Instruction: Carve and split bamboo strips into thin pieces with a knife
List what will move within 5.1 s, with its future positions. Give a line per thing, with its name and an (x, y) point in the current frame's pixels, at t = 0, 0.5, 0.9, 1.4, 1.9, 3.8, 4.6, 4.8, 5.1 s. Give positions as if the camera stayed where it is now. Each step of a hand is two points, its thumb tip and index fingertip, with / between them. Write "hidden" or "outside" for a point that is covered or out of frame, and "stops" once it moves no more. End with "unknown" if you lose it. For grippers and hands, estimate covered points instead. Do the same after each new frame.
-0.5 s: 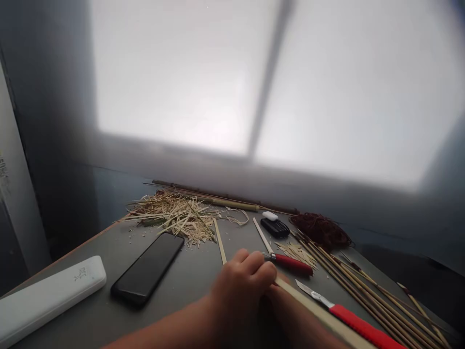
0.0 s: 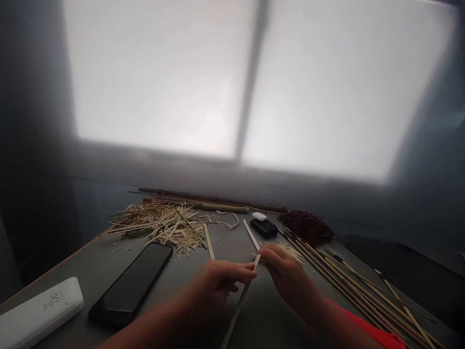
green bamboo strip: (243, 293) (243, 274) (246, 269) (244, 271) (250, 279) (269, 226) (246, 241) (241, 242) (233, 252)
pale yellow-green bamboo strip: hidden hidden hidden (230, 275) (233, 288) (157, 223) (233, 288) (236, 308) (236, 308)
left hand: (242, 274)/(257, 266) (247, 276)/(252, 291) (245, 280)/(251, 276) (238, 256)/(243, 268) (240, 260)/(247, 275) (145, 205)/(156, 201) (231, 253)/(228, 244) (230, 248)/(228, 241) (233, 251)/(230, 253)
right hand: (261, 256)/(260, 266) (253, 264)/(262, 278) (256, 267)/(263, 285) (251, 273)/(260, 295) (257, 286)/(271, 313) (297, 244)/(314, 275) (260, 265)/(255, 272) (255, 272)/(249, 278) (246, 280)/(243, 299)

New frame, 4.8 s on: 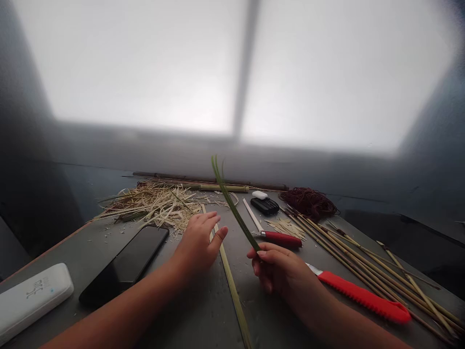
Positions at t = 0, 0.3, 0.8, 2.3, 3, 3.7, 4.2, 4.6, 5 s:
green bamboo strip: (240, 221) (232, 232) (248, 265) (248, 281) (247, 287) (249, 282) (253, 284) (255, 288) (250, 287)
left hand: (228, 228)/(226, 221) (231, 230)/(228, 233) (245, 281)/(244, 270) (260, 271)/(240, 271) (249, 263)/(239, 265) (251, 263)/(246, 263) (254, 273)/(247, 276) (250, 275)/(246, 282) (239, 257)/(235, 257)
right hand: (256, 251)/(248, 257) (246, 260)/(242, 278) (251, 247)/(249, 251) (249, 256)/(256, 267) (253, 252)/(255, 261) (247, 260)/(246, 263) (246, 265)/(248, 270) (247, 275)/(251, 274) (253, 257)/(258, 259)

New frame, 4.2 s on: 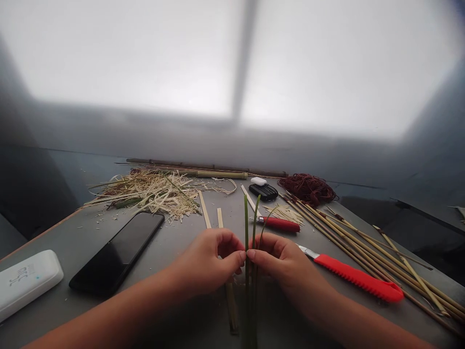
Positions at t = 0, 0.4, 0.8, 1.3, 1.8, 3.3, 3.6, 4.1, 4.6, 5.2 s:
green bamboo strip: (249, 269) (251, 272) (247, 271) (252, 249) (251, 264) (247, 265) (246, 263) (245, 271) (242, 267) (240, 272)
left hand: (250, 257)/(244, 260) (247, 259)/(243, 266) (236, 241)/(232, 242) (220, 224)/(218, 221) (254, 243)/(244, 244) (246, 244)/(238, 242) (250, 238)/(241, 234) (242, 247)/(237, 231) (240, 229)/(233, 227) (247, 249)/(231, 230)
right hand: (243, 250)/(245, 255) (244, 260)/(248, 258) (250, 242)/(255, 243) (259, 225)/(260, 227) (253, 231)/(254, 234) (244, 234)/(241, 237) (240, 240)/(241, 246) (241, 253)/(243, 256) (241, 236)/(242, 242) (239, 246)/(242, 248)

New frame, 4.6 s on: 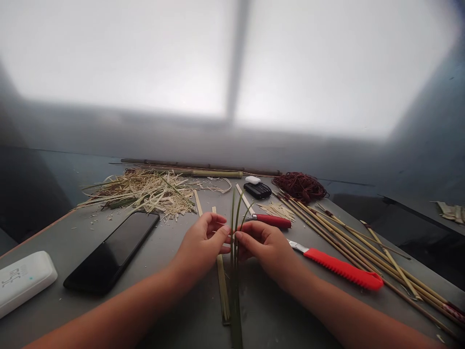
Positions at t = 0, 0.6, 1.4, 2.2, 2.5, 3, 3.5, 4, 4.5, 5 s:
green bamboo strip: (235, 262) (233, 267) (232, 268) (236, 258) (228, 240) (220, 228) (215, 219) (220, 235) (236, 257) (235, 258)
left hand: (233, 226)/(226, 224) (240, 245)/(225, 227) (235, 241)/(223, 228) (234, 225)/(219, 218) (219, 214)/(207, 212) (205, 211)/(195, 209) (197, 207)/(187, 206) (212, 210)/(198, 205) (235, 227)/(227, 220) (240, 233)/(232, 225)
right hand: (234, 233)/(235, 238) (232, 242)/(235, 244) (233, 241)/(235, 247) (240, 229)/(244, 231) (252, 221)/(255, 222) (257, 218)/(263, 217) (263, 214)/(269, 213) (260, 213)/(265, 218) (231, 239)/(235, 240) (234, 230)/(234, 241)

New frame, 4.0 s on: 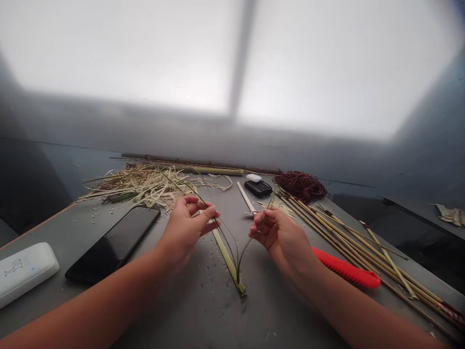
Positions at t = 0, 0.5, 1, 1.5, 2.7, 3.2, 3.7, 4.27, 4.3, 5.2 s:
green bamboo strip: (222, 231) (237, 253) (236, 254) (237, 258) (237, 265) (239, 264) (236, 264) (236, 265) (236, 265) (240, 252)
left hand: (213, 206)/(200, 201) (237, 223)/(229, 216) (241, 229)/(234, 221) (240, 232)/(239, 223) (238, 248)/(234, 235) (240, 245)/(236, 233) (238, 243)/(234, 229) (236, 243)/(233, 230) (236, 243)/(233, 230) (229, 219)/(224, 209)
right hand: (262, 210)/(267, 215) (233, 234)/(236, 235) (236, 225)/(235, 237) (233, 231)/(235, 240) (231, 245)/(233, 249) (233, 238)/(237, 246) (234, 239)/(235, 243) (234, 239)/(236, 246) (234, 239)/(236, 246) (247, 223)/(248, 227)

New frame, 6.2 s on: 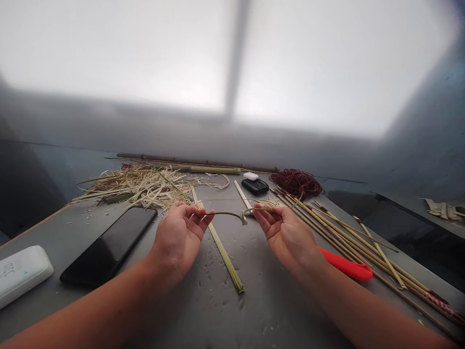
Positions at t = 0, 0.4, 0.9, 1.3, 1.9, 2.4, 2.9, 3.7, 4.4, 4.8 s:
green bamboo strip: (222, 213) (190, 199) (190, 201) (214, 226) (235, 225) (230, 228) (231, 233) (230, 231) (235, 234) (234, 233)
thin green bamboo sliver: (272, 207) (255, 238) (229, 233) hidden hidden hidden hidden hidden hidden hidden
left hand: (197, 208)/(188, 206) (204, 207)/(193, 209) (202, 208)/(202, 199) (215, 208)/(226, 197) (242, 228)/(233, 220) (236, 228)/(228, 227) (238, 238)/(233, 235) (235, 240)/(231, 235) (238, 247)/(237, 243) (237, 246)/(237, 247)
right hand: (269, 209)/(274, 206) (249, 216)/(264, 220) (241, 217)/(240, 217) (221, 252)/(222, 247) (229, 240)/(227, 237) (230, 235)/(231, 250) (231, 244)/(232, 252) (232, 244)/(233, 254) (238, 251)/(239, 256) (239, 252)/(242, 258)

